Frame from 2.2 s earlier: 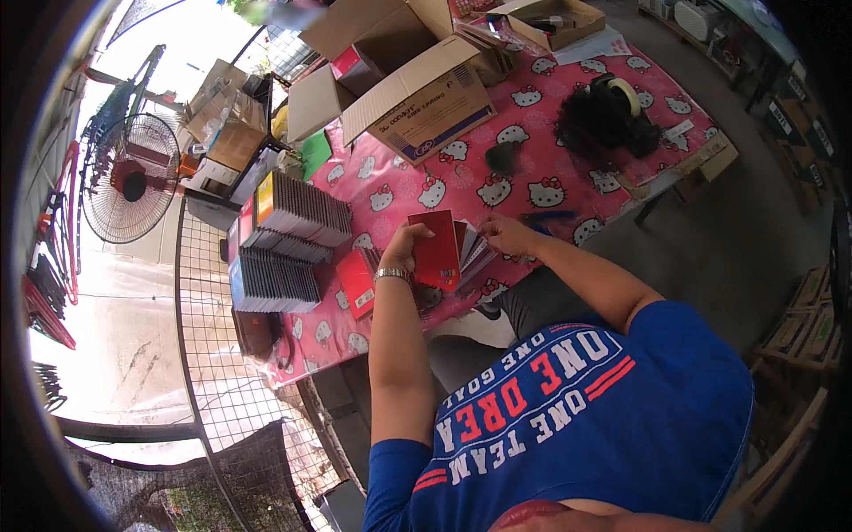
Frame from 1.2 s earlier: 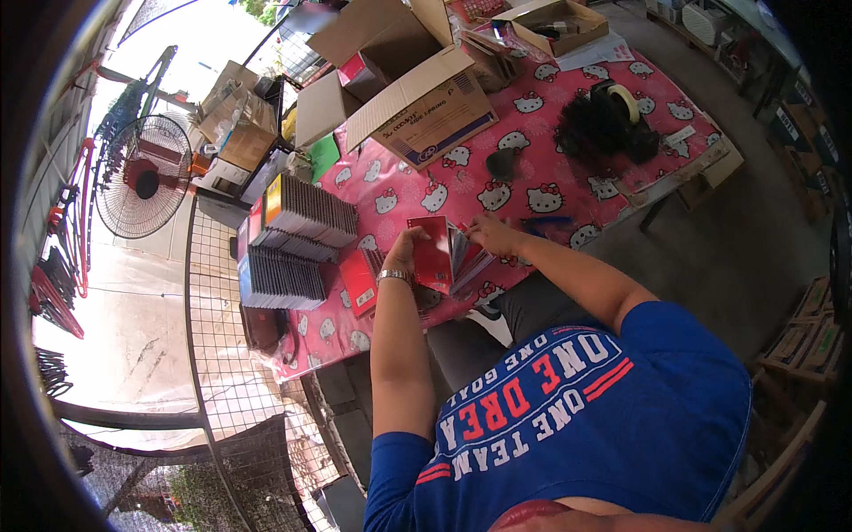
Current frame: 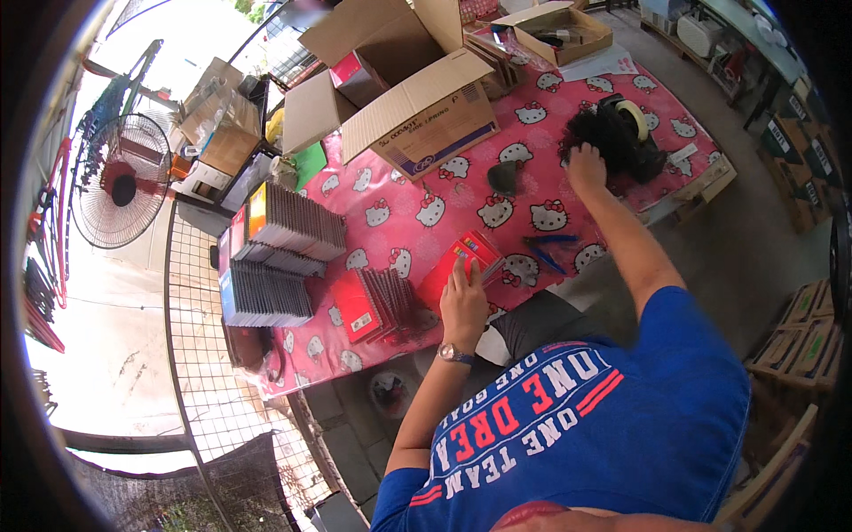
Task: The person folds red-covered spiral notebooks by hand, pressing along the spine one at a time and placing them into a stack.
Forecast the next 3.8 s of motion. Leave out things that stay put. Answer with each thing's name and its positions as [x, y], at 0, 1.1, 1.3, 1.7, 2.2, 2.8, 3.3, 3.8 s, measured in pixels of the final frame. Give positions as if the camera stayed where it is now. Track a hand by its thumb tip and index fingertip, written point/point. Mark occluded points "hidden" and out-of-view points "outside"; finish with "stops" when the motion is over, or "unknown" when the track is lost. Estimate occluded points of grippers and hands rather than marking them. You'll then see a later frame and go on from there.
dark green rubbing pad: [505, 177] [505, 177] [505, 177] [505, 177] [506, 180] [472, 251] [470, 240] [451, 248]
left hand: [476, 284]/[472, 261] [458, 264]/[457, 254] [459, 262]/[457, 251] [473, 267]/[465, 252] [472, 268]/[469, 260] [466, 272]/[453, 259] [467, 274]/[447, 258] [450, 267]/[435, 257]
right hand: [564, 163]/[571, 158] [483, 251]/[468, 248] [486, 250]/[470, 249] [476, 254]/[467, 239] [517, 195]/[519, 184] [488, 246]/[464, 247] [484, 252]/[464, 252] [465, 237]/[456, 243]

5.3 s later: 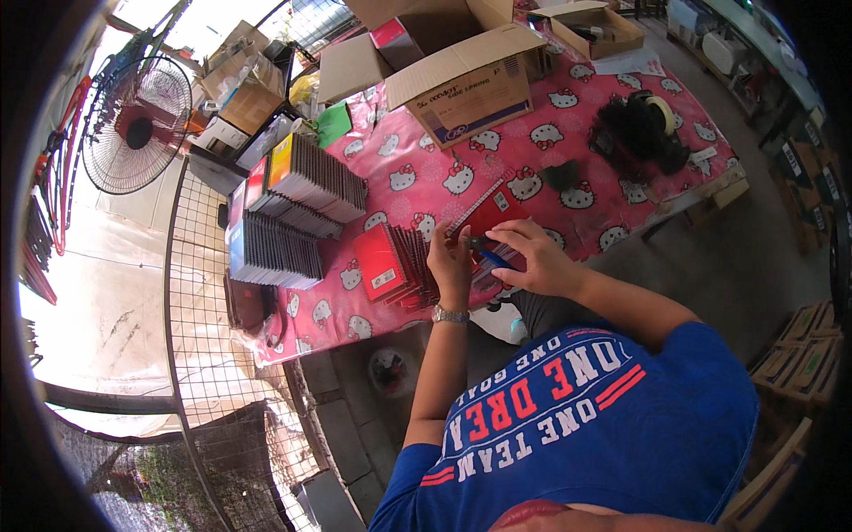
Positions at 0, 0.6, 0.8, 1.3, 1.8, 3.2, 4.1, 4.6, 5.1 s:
red spiral notebook: [487, 223] [446, 219] [369, 259] stops
dark green rubbing pad: [562, 176] [562, 176] [562, 176] [562, 176] [562, 176] [562, 176] [515, 197] stops
blue-handled pliers: [493, 253] [529, 226] [578, 217] [600, 219] stops
left hand: [462, 227]/[455, 225] [420, 247]/[415, 243] [356, 273]/[352, 272] [428, 251]/[416, 243] [495, 249]/[494, 237] [499, 231]/[494, 219] [503, 235]/[490, 219] [499, 232]/[482, 214] [498, 228]/[484, 213]
right hand: [502, 275]/[492, 235] [517, 248]/[507, 225] [568, 230]/[571, 208] [610, 154]/[610, 145] [606, 153]/[598, 144] [512, 214]/[507, 203] [521, 206]/[505, 207] [517, 204]/[495, 203] [515, 201]/[493, 201]

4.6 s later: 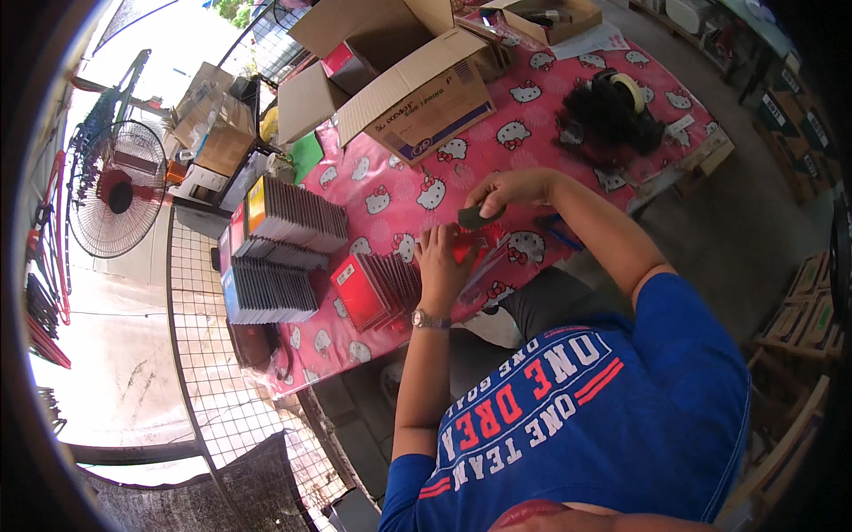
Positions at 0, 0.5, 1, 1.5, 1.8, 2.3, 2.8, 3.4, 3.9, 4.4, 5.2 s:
red spiral notebook: [466, 249] [467, 247] [464, 250] [466, 247] [471, 239] [458, 245] [458, 251] [465, 233] [459, 228] [433, 228] hidden
dark green rubbing pad: [478, 215] [481, 211] [464, 214] [454, 213] [499, 177] [518, 173] [518, 173] [512, 186] [522, 176] stops
blue-handled pliers: [558, 230] [558, 230] [558, 230] [558, 230] [558, 230] [558, 230] [558, 230] [558, 230] [463, 266] [492, 243] [567, 228]
left hand: [475, 244]/[455, 230] [474, 241]/[457, 228] [447, 244]/[437, 230] [448, 241]/[437, 230] [448, 240]/[437, 233] [436, 247]/[425, 236] [439, 253]/[420, 240] [435, 249]/[430, 251] [434, 255]/[428, 247] [405, 255]/[402, 249] [466, 254]/[460, 239]
right hand: [486, 217]/[466, 218] [484, 213]/[465, 214] [469, 214]/[450, 218] [457, 214]/[439, 215] [492, 185]/[496, 168] [457, 232]/[454, 218] [450, 247]/[446, 235] [509, 200]/[505, 177] [471, 277]/[457, 246] [487, 257]/[480, 238] [570, 144]/[570, 139]

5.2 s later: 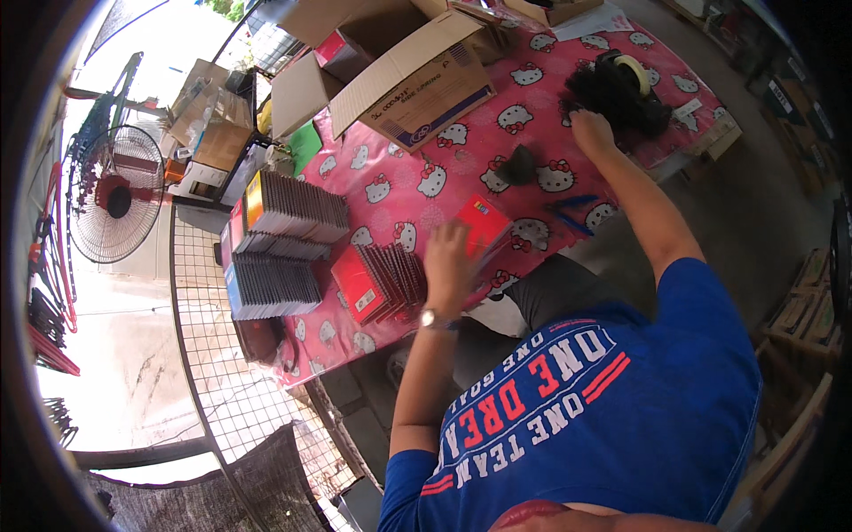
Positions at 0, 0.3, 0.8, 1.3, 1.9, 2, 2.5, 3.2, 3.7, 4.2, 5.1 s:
dark green rubbing pad: [516, 166] [516, 166] [516, 166] [516, 166] [516, 166] [516, 166] [490, 158] [496, 206] [459, 209] [459, 199] [496, 140]
black spiral coil: hidden hidden [518, 178] [500, 186] [482, 199] [474, 207] hidden hidden hidden hidden hidden
left hand: [469, 241]/[463, 226] [481, 253]/[479, 238] [475, 220]/[469, 210] [474, 210]/[469, 201] [476, 217]/[469, 201] [475, 215]/[468, 200] [466, 234]/[453, 225] [485, 234]/[465, 217] [470, 230]/[450, 214] [449, 230]/[437, 220] [443, 227]/[432, 222]
right hand: [575, 127]/[575, 122] [534, 156]/[524, 146] [519, 184]/[506, 179] [499, 191]/[483, 185] [489, 202]/[470, 192] [488, 190]/[470, 182] [491, 179]/[484, 166] [502, 202]/[478, 202] [486, 199]/[475, 198] [484, 195]/[474, 193] [503, 158]/[502, 149]

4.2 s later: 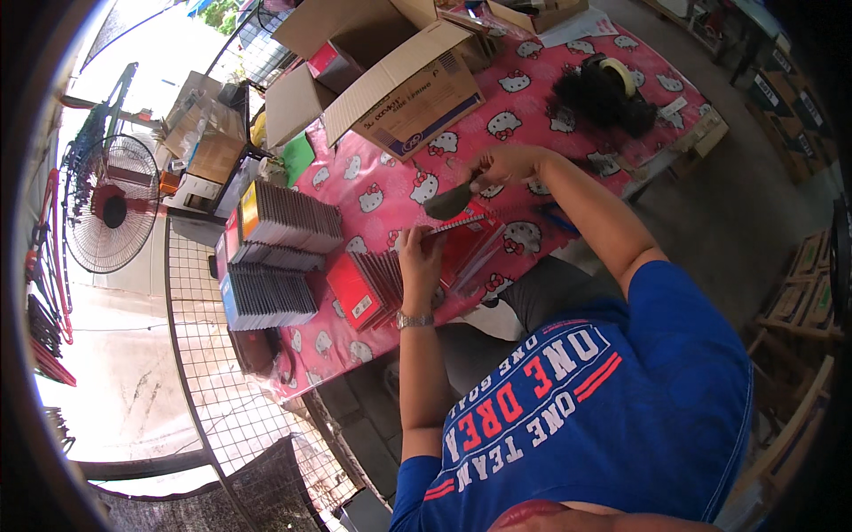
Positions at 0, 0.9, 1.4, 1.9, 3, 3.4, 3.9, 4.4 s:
red spiral notebook: [458, 242] [459, 234] [455, 226] [451, 226] [453, 221] [363, 254] [349, 288] [349, 288]
dark green rubbing pad: [449, 202] [483, 145] [507, 181] stops
blue-handled pliers: [558, 217] [558, 217] [564, 215] [479, 226] [446, 264] [529, 205] [590, 186] [590, 186]
black spiral coil: hidden hidden hidden hidden hidden hidden [534, 176] [520, 195]
left hand: [440, 236]/[428, 227] [434, 234]/[423, 229] [421, 235]/[420, 238] [427, 235]/[424, 248] [428, 251]/[424, 246] [355, 290]/[350, 286] [356, 301]/[344, 297] [484, 263]/[478, 248]
right hand: [473, 200]/[464, 199] [491, 164]/[490, 155] [568, 233]/[561, 197] [501, 237]/[486, 200] [467, 268]/[442, 241] [529, 228]/[521, 200] [537, 181]/[540, 164] [524, 203]/[503, 191]

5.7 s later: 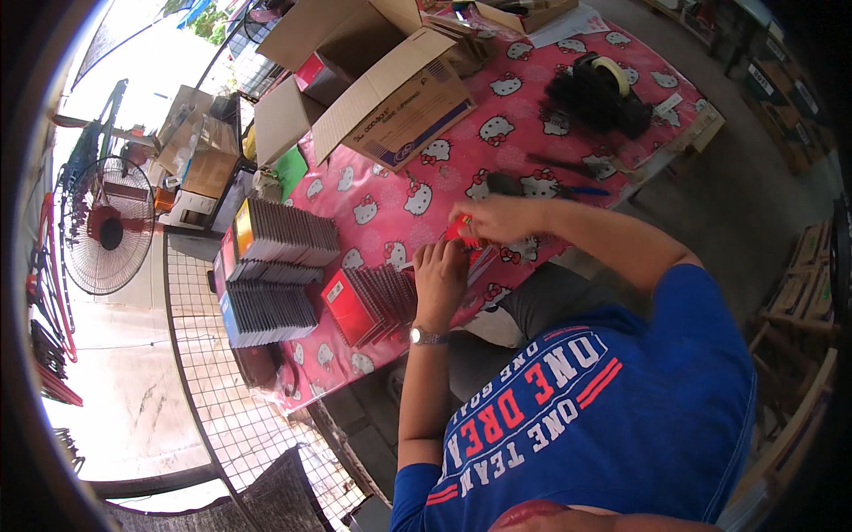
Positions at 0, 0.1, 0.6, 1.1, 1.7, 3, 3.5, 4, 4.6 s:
red spiral notebook: [463, 243] [468, 239] [467, 253] [457, 260] [459, 256] [455, 263] [461, 243] [460, 241] [457, 235]
dark green rubbing pad: [505, 185] [504, 196] [488, 218] [482, 226] [458, 229] [507, 193] stops
blue-handled pliers: [583, 192] [583, 192] [583, 192] [583, 192] [583, 192] [583, 192] [581, 198] [478, 268] [453, 277]
left hand: [465, 254]/[459, 240] [465, 254]/[462, 240] [475, 258]/[464, 241] [455, 257]/[441, 243] [451, 252]/[437, 240] [432, 257]/[414, 247] [427, 256]/[419, 252] [431, 256]/[423, 254] [429, 265]/[428, 263]
right hand: [469, 233]/[464, 218] [478, 211]/[469, 194] [497, 238]/[475, 240] [489, 237]/[462, 235] [465, 235]/[446, 235] [444, 255]/[437, 247] [575, 219]/[570, 187] [491, 284]/[477, 246] [462, 288]/[448, 259]

